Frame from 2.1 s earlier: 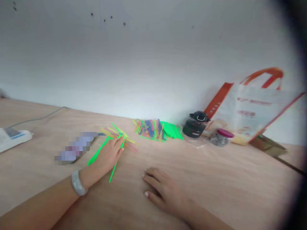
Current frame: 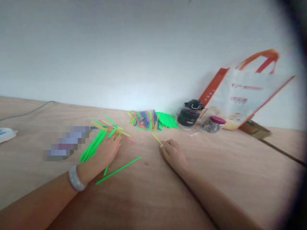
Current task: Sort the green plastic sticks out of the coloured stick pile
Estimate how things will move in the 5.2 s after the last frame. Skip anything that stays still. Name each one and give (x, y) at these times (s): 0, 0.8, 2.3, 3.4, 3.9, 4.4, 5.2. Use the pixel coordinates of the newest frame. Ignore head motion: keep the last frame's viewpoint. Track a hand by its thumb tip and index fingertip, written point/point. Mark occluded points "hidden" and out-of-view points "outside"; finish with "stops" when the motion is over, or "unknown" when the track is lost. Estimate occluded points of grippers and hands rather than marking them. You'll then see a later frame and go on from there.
orange plastic blade: hidden (150, 159) (168, 147) hidden (169, 149) hidden hidden
green plastic blade: (115, 127) (115, 127) (115, 127) (157, 138) (153, 161) (162, 147) (166, 145)
green plastic stick: (111, 153) (133, 164) (126, 167) hidden hidden hidden hidden
green plastic stick: hidden (119, 147) (119, 147) (137, 150) (132, 167) (131, 168) (130, 173)
left hand: (118, 143)/(121, 139) (135, 161)/(144, 160) (130, 164)/(135, 163) (132, 155)/(139, 149) (136, 166)/(140, 165) (137, 165)/(140, 166) (139, 165)/(143, 159)
right hand: (163, 146)/(159, 145) (149, 154)/(145, 155) (167, 144)/(163, 142) (164, 143)/(159, 146) (148, 156)/(145, 152) (157, 148)/(152, 144) (166, 146)/(162, 142)

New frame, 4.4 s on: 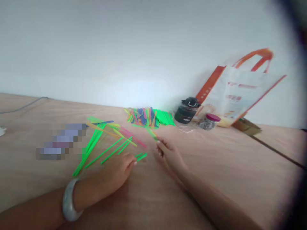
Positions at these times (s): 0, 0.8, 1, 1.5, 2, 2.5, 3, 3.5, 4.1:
yellow plastic blade: (123, 136) (123, 136) (123, 136) (134, 140) (149, 151) (163, 144) (163, 142) (164, 141) (166, 143)
green plastic stick: (129, 164) (128, 169) (131, 179) (131, 179) (131, 179) (131, 179) (133, 177) hidden hidden
green plastic stick: (104, 153) (104, 153) (104, 153) (116, 156) (130, 163) (128, 165) hidden hidden hidden
left hand: (134, 161)/(138, 162) (136, 161)/(141, 156) (129, 153)/(130, 148) (123, 147)/(125, 145) (135, 164)/(137, 163) (136, 160)/(137, 164) (137, 172)/(143, 162) (135, 161)/(143, 157) (124, 144)/(124, 146)
right hand: (154, 144)/(150, 141) (163, 143)/(160, 139) (164, 143)/(161, 139) (160, 143)/(156, 141) (147, 152)/(149, 162) (163, 139)/(158, 144) (161, 144)/(159, 143) (162, 141)/(160, 140) (152, 153)/(149, 155)

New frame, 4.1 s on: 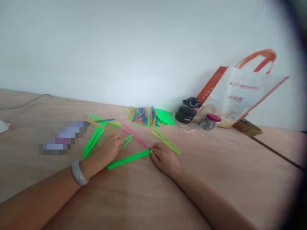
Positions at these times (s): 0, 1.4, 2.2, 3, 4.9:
pink plastic blade: (134, 137) (161, 144) (163, 146) stops
pink plastic blade: (133, 135) (133, 135) (133, 137) (148, 152) hidden
green plastic stick: (119, 151) (130, 157) hidden hidden hidden
green plastic stick: (117, 148) (117, 148) (117, 152) (129, 158) hidden
left hand: (124, 142)/(124, 144) (133, 158)/(137, 158) (129, 148)/(130, 144) (137, 162)/(138, 160) unknown
right hand: (151, 151)/(149, 152) (159, 142)/(157, 143) (155, 146)/(153, 147) (146, 150)/(143, 151) (155, 146)/(153, 145)

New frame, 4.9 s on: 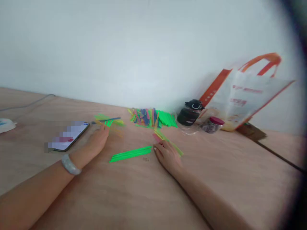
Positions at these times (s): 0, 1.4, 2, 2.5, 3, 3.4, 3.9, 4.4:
orange plastic blade: hidden (149, 154) (158, 145) (159, 145) (160, 145) (162, 145) (164, 145) hidden
orange plastic blade: hidden (117, 128) (117, 128) (117, 128) (117, 128) (116, 128) (150, 155) (163, 143)
green plastic stick: hidden (125, 158) (130, 155) (129, 156) hidden hidden hidden hidden
green plastic stick: hidden (101, 143) (101, 143) (101, 143) (101, 143) (101, 142) (130, 163) (129, 156)
right hand: (156, 148)/(155, 147) (147, 152)/(145, 155) (158, 142)/(156, 148) (157, 147)/(156, 146) (157, 147)/(155, 147) (154, 149)/(152, 148) (149, 152)/(143, 152) (158, 142)/(153, 145)

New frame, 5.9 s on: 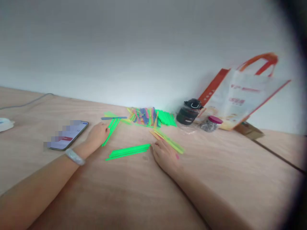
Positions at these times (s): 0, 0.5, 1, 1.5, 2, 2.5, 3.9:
blue plastic blade: (114, 118) (154, 144) (148, 149) (162, 139) (157, 144) (162, 142) (165, 144)
green plastic stick: (105, 132) (133, 152) (128, 158) (125, 169) (126, 153) (127, 152) hidden
left hand: (108, 128)/(108, 130) (132, 151)/(139, 148) (137, 157)/(139, 157) (138, 156)/(137, 164) (131, 152)/(137, 149) (132, 150)/(136, 145) (138, 155)/(141, 154)
right hand: (154, 147)/(151, 147) (158, 140)/(152, 144) (147, 149)/(145, 154) (161, 139)/(156, 144) (158, 145)/(154, 144) (160, 142)/(159, 142) (147, 149)/(148, 155)

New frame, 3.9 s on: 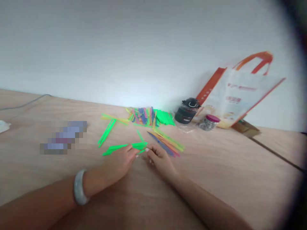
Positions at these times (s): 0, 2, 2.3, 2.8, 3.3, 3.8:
green plastic blade: (147, 149) hidden (164, 143) hidden hidden hidden
green plastic blade: hidden (153, 145) (146, 151) (159, 141) (158, 141) hidden
green plastic stick: hidden (131, 150) (126, 160) (125, 154) (121, 150) hidden
left hand: (136, 155)/(139, 153) (132, 150)/(136, 148) (137, 157)/(140, 154) (133, 153)/(135, 149) (130, 151)/(135, 148) (130, 147)/(131, 139)
right hand: (145, 149)/(146, 155) (154, 140)/(149, 145) (145, 149)/(145, 155) (158, 141)/(156, 138) (158, 143)/(156, 144) (156, 144)/(155, 145)

